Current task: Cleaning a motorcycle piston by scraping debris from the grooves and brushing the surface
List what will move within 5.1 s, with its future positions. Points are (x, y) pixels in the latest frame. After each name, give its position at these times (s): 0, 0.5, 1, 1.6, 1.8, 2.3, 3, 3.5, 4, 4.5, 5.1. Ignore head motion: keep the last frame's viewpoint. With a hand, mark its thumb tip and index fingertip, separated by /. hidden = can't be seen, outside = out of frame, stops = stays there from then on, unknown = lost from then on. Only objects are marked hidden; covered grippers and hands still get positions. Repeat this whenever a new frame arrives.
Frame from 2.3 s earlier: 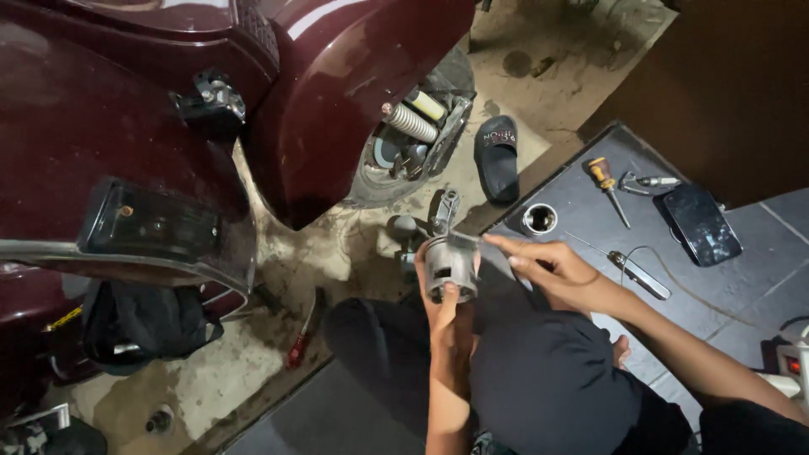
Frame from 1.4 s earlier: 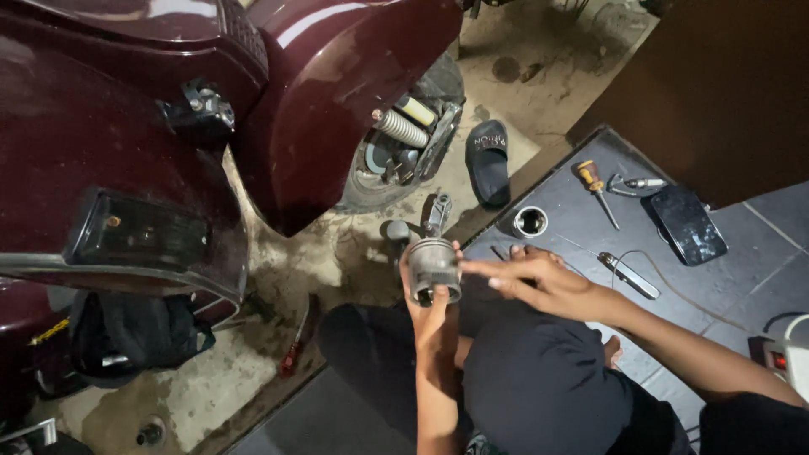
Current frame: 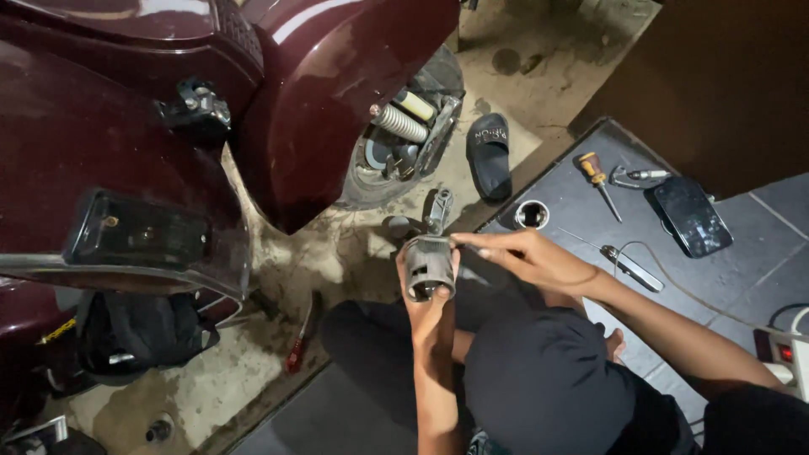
silver metal piston: (429, 268) (432, 267) (431, 264) (441, 263) (440, 260) (429, 263) (429, 265) (445, 246) (450, 234) (458, 229) (462, 233)
blue-handled toothbrush: (453, 243) (452, 242) (458, 239) (469, 260) (477, 239) (460, 237) (458, 268) (484, 250) (488, 241) (506, 243) (515, 224)
left hand: (450, 287)/(414, 242) (454, 287)/(414, 239) (457, 283)/(414, 239) (466, 287)/(420, 236) (467, 283)/(419, 233) (456, 251)/(415, 203) (454, 225)/(419, 194) (481, 263)/(429, 217) (483, 250)/(432, 215) (486, 259)/(446, 207) (494, 257)/(452, 206)
right hand: (480, 288)/(447, 272) (480, 279)/(447, 263) (485, 286)/(452, 270) (500, 274)/(469, 258) (512, 256)/(486, 236) (493, 251)/(461, 233) (492, 278)/(465, 270) (511, 267)/(490, 248) (507, 265)/(485, 242) (520, 263)/(510, 264) (534, 244)/(522, 225)

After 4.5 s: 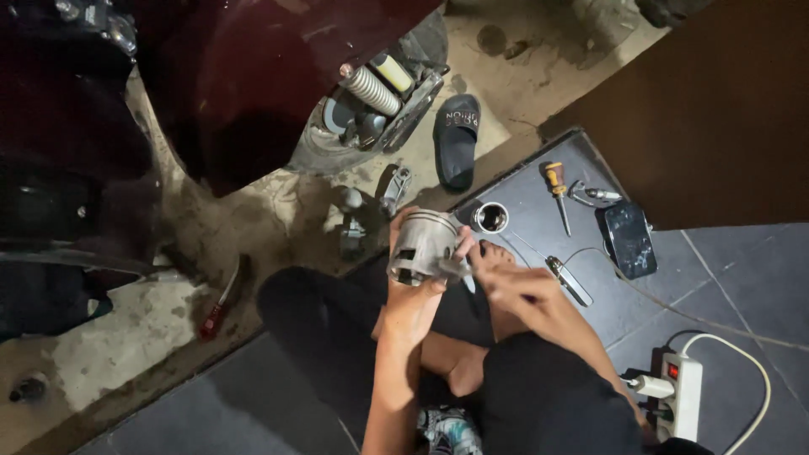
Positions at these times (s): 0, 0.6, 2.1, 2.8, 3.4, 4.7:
silver metal piston: (423, 246) (427, 252) (426, 327) (438, 352) (421, 335) (448, 330)
blue-handled toothbrush: (473, 270) (483, 246) (489, 294) (496, 315) (485, 308) (509, 317)
left hand: (451, 290)/(412, 215) (459, 289)/(419, 216) (468, 357)/(428, 282) (478, 382)/(453, 306) (456, 366)/(434, 294) (471, 372)/(455, 289)
right hand: (484, 296)/(473, 295) (498, 271)/(490, 248) (510, 310)/(492, 297) (524, 330)/(501, 317) (514, 329)/(495, 310) (526, 341)/(513, 315)

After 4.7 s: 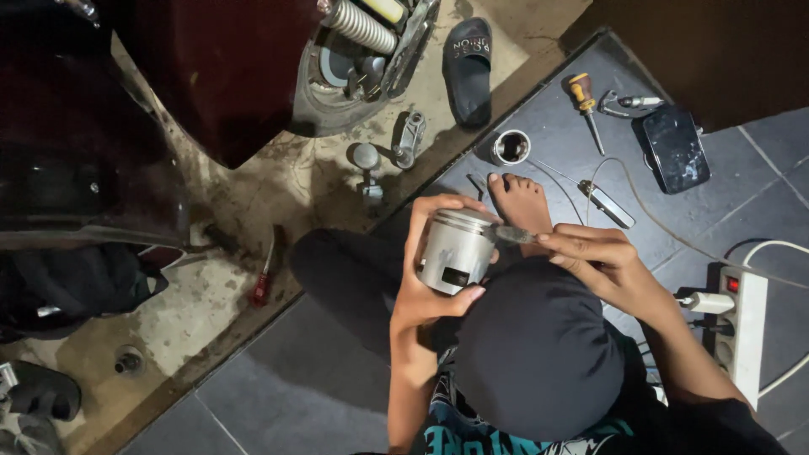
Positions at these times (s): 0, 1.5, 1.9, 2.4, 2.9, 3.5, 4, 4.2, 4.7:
silver metal piston: (456, 252) (449, 240) (458, 244) (428, 235) (441, 239) (431, 231) (438, 238) (438, 244) (443, 248)
blue-handled toothbrush: (532, 239) (524, 235) (481, 224) (503, 230) (467, 217) (489, 223) (496, 220) (496, 222) (472, 220)
left hand: (484, 290)/(460, 209) (450, 272)/(454, 210) (447, 266)/(464, 227) (392, 263)/(420, 193) (409, 265)/(435, 193) (389, 250)/(427, 189) (438, 283)/(427, 198) (455, 283)/(430, 200) (469, 293)/(441, 207)
right hand: (553, 261)/(536, 236) (547, 255)/(528, 235) (508, 234)/(482, 222) (525, 243)/(501, 233) (494, 228)/(468, 215) (517, 237)/(491, 225) (516, 234)/(497, 223) (516, 235)/(497, 225) (493, 229)/(468, 216)

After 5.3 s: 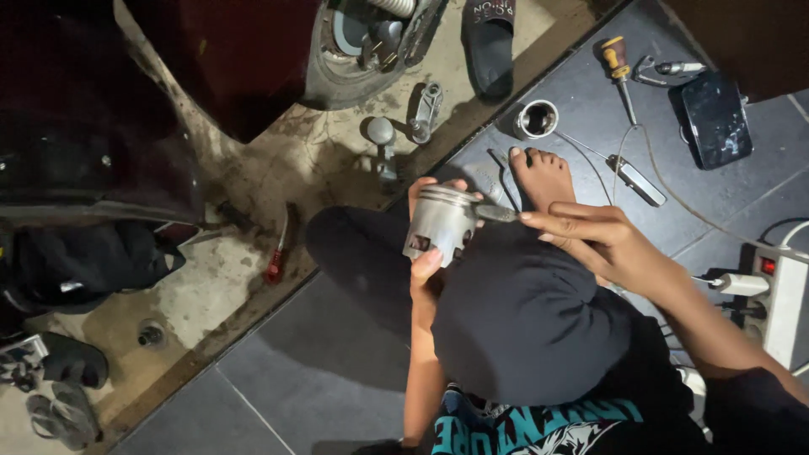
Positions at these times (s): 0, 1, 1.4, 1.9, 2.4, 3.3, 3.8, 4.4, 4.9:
silver metal piston: (441, 225) (477, 223) (476, 218) (476, 220) (471, 215) (497, 197) (520, 187) (525, 187) (439, 200)
blue-handled toothbrush: (518, 217) (531, 189) (535, 230) (536, 191) (494, 153) (488, 134) (499, 127) (503, 129) (501, 140)
left hand: (439, 250)/(432, 183) (502, 258)/(454, 193) (500, 251)/(454, 179) (495, 253)/(459, 179) (526, 237)/(447, 177) outside unknown
right hand: (550, 240)/(523, 213) (573, 220)/(550, 201) (577, 238)/(545, 218) (580, 226)/(546, 196) (510, 177)/(492, 147) (521, 187)/(494, 161) (552, 166)/(530, 161) (559, 168)/(534, 168) (481, 223)/(457, 118)

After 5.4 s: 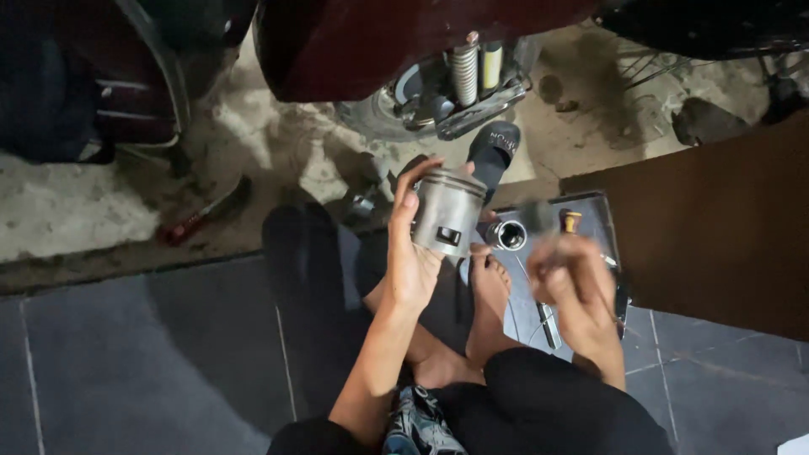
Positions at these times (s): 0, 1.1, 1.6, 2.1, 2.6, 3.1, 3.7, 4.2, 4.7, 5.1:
silver metal piston: (447, 212) (435, 235) (441, 232) (426, 242) (416, 241) (410, 238) (414, 241) (408, 239) (401, 243) (417, 243)
blue-handled toothbrush: (544, 231) (467, 283) (495, 230) (482, 234) (453, 272) (449, 277) (456, 286) (446, 275) (473, 241) (447, 277)
left hand: (416, 196)/(439, 164) (379, 207)/(445, 186) (393, 197)/(451, 178) (378, 207)/(434, 194) (368, 206)/(426, 197) (363, 206)/(417, 196) (367, 207)/(422, 195) (365, 206)/(413, 194) (365, 203)/(400, 190) (378, 208)/(421, 197)
right hand: (555, 266)/(542, 239) (489, 288)/(476, 292) (509, 260)/(492, 238) (505, 275)/(471, 242) (491, 287)/(455, 257) (490, 289)/(454, 260) (496, 296)/(458, 274) (486, 286)/(452, 262) (497, 274)/(468, 253) (482, 287)/(451, 270)

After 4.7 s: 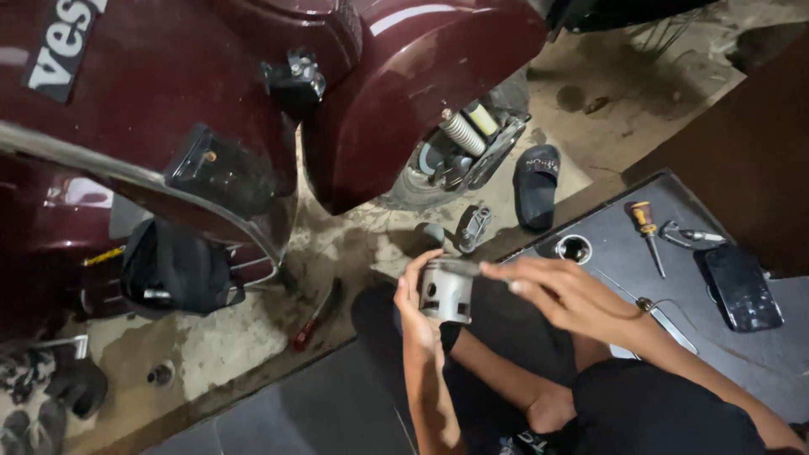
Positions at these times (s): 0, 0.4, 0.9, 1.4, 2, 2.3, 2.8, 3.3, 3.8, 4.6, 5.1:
silver metal piston: (446, 291) (451, 287) (446, 287) (446, 287) (446, 290) (449, 288) (446, 289) (442, 289) (445, 290) (474, 287) (463, 278)
blue-handled toothbrush: (480, 270) (465, 307) (467, 297) (474, 262) (463, 302) (464, 308) (464, 310) (464, 312) (475, 269) (488, 285) (492, 274)
left hand: (404, 268)/(431, 248) (408, 269)/(443, 248) (403, 273)/(442, 254) (403, 276)/(441, 254) (405, 271)/(439, 249) (408, 269)/(442, 247) (406, 273)/(442, 250) (406, 269)/(430, 245) (404, 270)/(433, 251) (455, 270)/(465, 250) (441, 260)/(458, 242)
right hand: (512, 292)/(480, 282) (498, 307)/(467, 300) (504, 304)/(472, 288) (498, 288)/(473, 268) (490, 302)/(476, 299) (492, 308)/(469, 301) (491, 308)/(471, 303) (491, 317)/(469, 312) (495, 291)/(475, 283) (509, 292)/(482, 273) (664, 326)/(646, 319)

